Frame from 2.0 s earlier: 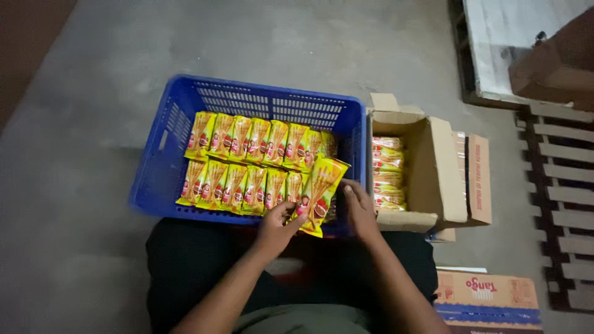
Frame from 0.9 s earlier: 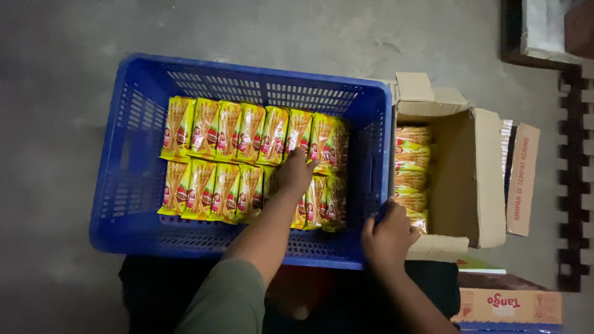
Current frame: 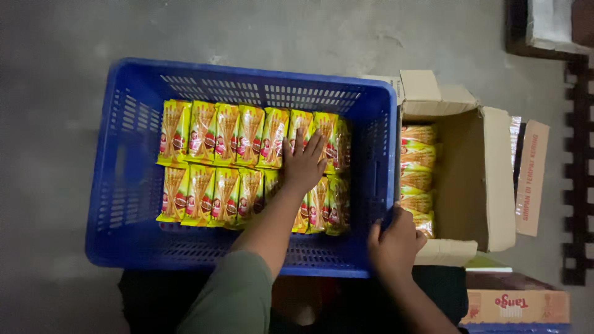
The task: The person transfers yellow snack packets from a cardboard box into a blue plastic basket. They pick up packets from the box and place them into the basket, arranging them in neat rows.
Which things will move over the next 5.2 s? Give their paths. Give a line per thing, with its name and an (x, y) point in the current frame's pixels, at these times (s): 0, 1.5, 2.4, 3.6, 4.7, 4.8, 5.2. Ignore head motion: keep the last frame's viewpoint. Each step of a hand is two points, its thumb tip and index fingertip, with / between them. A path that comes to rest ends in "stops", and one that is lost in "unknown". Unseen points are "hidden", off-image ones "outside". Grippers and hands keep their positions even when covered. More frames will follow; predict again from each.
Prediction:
yellow snack packet: hidden (430, 198) (403, 171) (428, 210) (334, 161) (339, 156) (342, 145)
left hand: (327, 160)/(324, 135) (312, 244)/(304, 255) (306, 237)/(300, 246) (317, 250)/(312, 242) (325, 184)/(315, 176) (331, 177)/(324, 172) (341, 169)/(334, 167)
right hand: (379, 223)/(390, 210) (405, 217)/(414, 204) (406, 161)/(401, 166) (431, 222)/(432, 211) (398, 227)/(402, 206) (397, 228)/(401, 208) (394, 230)/(398, 212)

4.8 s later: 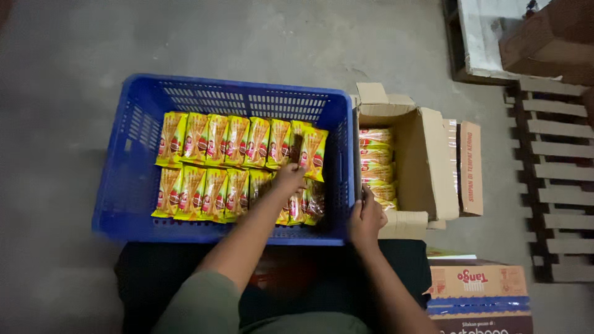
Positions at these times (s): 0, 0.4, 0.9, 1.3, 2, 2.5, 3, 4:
yellow snack packet: hidden hidden hidden hidden hidden hidden (386, 173) (369, 153)
left hand: (306, 168)/(301, 167) (316, 167)/(311, 167) (311, 173)/(310, 161) (316, 169)/(312, 150) (316, 162)/(313, 148) (315, 195)/(312, 189) (318, 218)/(309, 227) (307, 220)/(302, 225)
right hand: (361, 203)/(363, 187) (358, 203)/(361, 189) (359, 203)/(361, 189) (360, 203)/(360, 188) (359, 202)/(360, 187) (356, 203)/(358, 191) (359, 205)/(359, 190) (371, 139)/(367, 149)

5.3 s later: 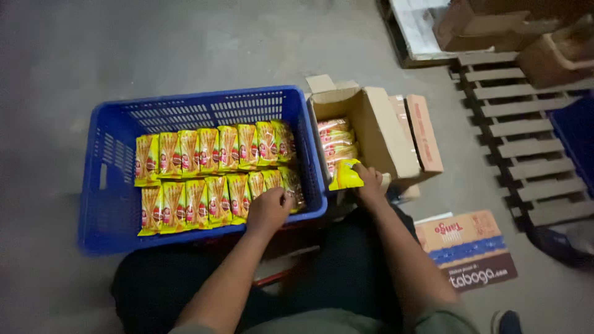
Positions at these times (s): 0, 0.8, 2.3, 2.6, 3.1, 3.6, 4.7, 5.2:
yellow snack packet: (345, 174) (353, 164) (142, 186) (156, 208) (149, 200) (151, 198) (149, 209) (149, 209)
left hand: (286, 194)/(282, 207) (286, 189)/(283, 201) (146, 210)/(152, 211) (168, 221)/(153, 216) (155, 212)/(163, 209) (168, 219)/(168, 207) (160, 173)/(156, 170) (203, 196)/(202, 197)
right hand: (352, 182)/(354, 168) (360, 171)/(364, 163) (299, 191)/(299, 177) (302, 191)/(304, 179) (302, 190)/(304, 187) (307, 190)/(310, 186) (308, 190)/(309, 185) (290, 193)/(293, 186)

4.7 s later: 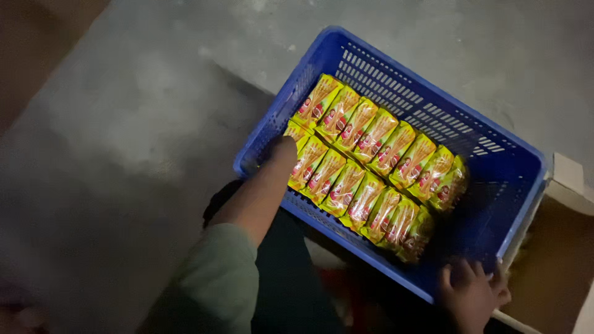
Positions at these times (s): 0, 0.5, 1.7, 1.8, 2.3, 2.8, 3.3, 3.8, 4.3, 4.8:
yellow snack packet: hidden hidden (473, 268) (473, 268) (473, 268) (473, 268) (481, 273) (499, 268) (526, 252) (486, 283)
left hand: (307, 110)/(303, 102) (363, 203)/(358, 201) (366, 225)/(361, 231) (363, 225)/(358, 231) (363, 223)/(356, 230) (365, 222)/(353, 232) (360, 220)/(347, 229) (370, 224)/(358, 233) (380, 226)/(368, 236) (407, 253)/(406, 244)
right hand: (447, 267)/(450, 262) (439, 267)/(445, 261) (529, 272)/(501, 271) (534, 275)/(502, 270) (513, 256)/(498, 260) (483, 287)/(481, 288) (502, 300)/(501, 294) (516, 269)/(524, 265) (562, 258)/(558, 264) (551, 293)/(534, 293)

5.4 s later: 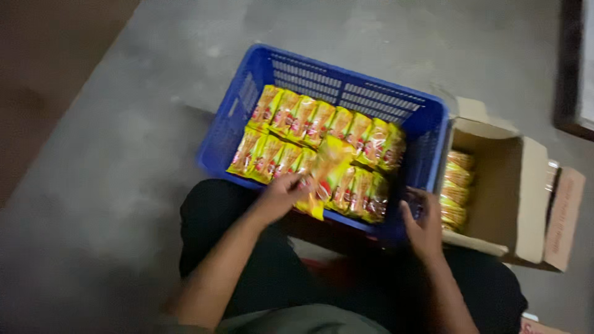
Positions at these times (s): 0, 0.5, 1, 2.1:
yellow snack packet: (325, 176) (275, 153) (275, 162) (272, 161)
left hand: (315, 187)/(311, 188) (269, 155)/(258, 154) (261, 168)/(259, 166) (266, 152)/(254, 141)
right hand: (401, 202)/(409, 188) (384, 208)/(394, 206) (390, 211)/(393, 208) (390, 211)/(392, 208)

